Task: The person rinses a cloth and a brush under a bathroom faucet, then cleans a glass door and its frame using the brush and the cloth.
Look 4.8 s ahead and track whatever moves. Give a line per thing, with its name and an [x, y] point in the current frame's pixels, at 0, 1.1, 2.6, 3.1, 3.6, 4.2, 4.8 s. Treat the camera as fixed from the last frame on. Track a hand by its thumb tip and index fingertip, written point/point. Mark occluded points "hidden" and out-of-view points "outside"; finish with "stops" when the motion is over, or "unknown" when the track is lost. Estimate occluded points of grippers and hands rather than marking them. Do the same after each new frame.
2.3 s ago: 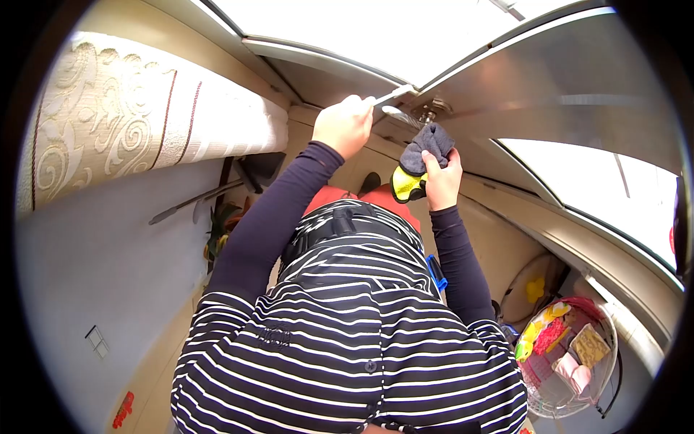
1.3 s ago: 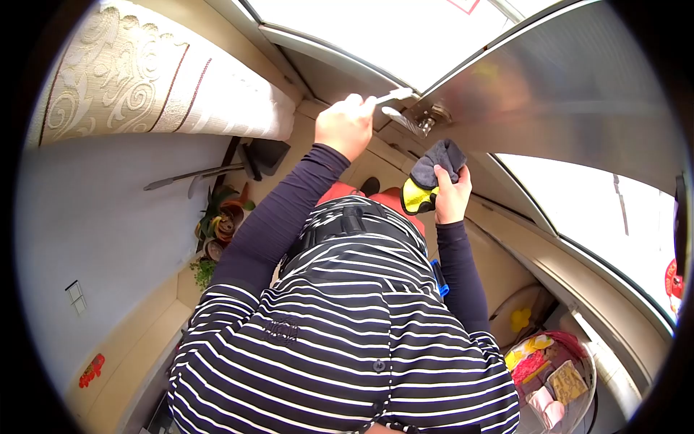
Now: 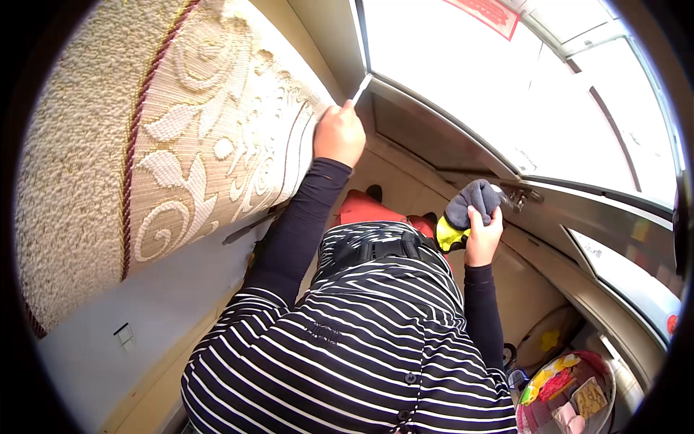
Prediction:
white cleaning brush: [359, 92] [357, 96] [290, 106] [300, 111] [301, 112] [296, 114] [319, 107]
gray and yellow cloth: [465, 212] [445, 210] [375, 82] [381, 84] [353, 102] [355, 118] [412, 127]
left hand: [353, 114]/[352, 106] [348, 112]/[349, 113] [278, 132]/[277, 118] [287, 140]/[286, 125] [288, 141]/[288, 125] [282, 148]/[281, 130] [296, 143]/[298, 124]
right hand: [473, 208]/[481, 195] [453, 205]/[464, 191] [368, 98]/[368, 79] [379, 99]/[385, 82] [368, 79]/[365, 83] [372, 89]/[369, 97] [443, 116]/[436, 120]

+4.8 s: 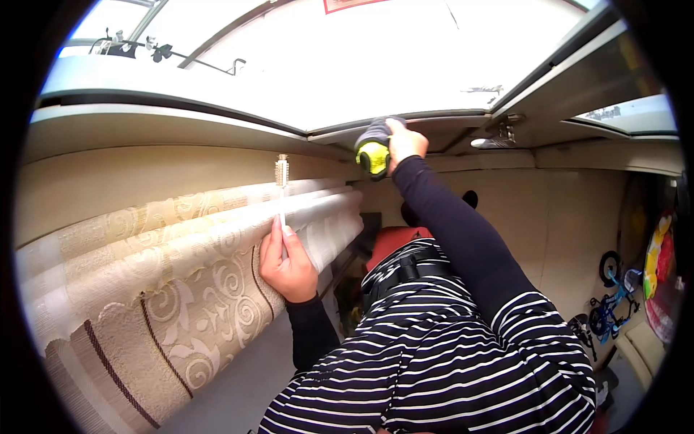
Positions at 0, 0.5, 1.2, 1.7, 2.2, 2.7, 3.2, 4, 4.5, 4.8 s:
white cleaning brush: [282, 195] [301, 198] [297, 204] [307, 197] [309, 197] [311, 194] [311, 198] [321, 204] [348, 214] [398, 217]
gray and yellow cloth: [374, 149] [452, 147] [483, 172] [442, 151] [456, 131] [374, 191] [567, 87] [493, 136] [446, 205] [436, 244]
left hand: [285, 231]/[277, 216] [298, 232]/[293, 216] [295, 240]/[289, 224] [301, 234]/[295, 216] [303, 235]/[297, 219] [303, 237]/[296, 218] [304, 239]/[297, 220] [309, 244]/[304, 226] [353, 255]/[369, 249] [438, 290]/[406, 233]
right hand: [388, 121]/[387, 127] [470, 135]/[487, 130] [484, 136]/[489, 133] [444, 137]/[449, 133] [476, 118]/[482, 126] [370, 173]/[371, 163] [564, 96]/[579, 78] [518, 118]/[523, 103] [472, 189]/[466, 161] [453, 232]/[451, 191]

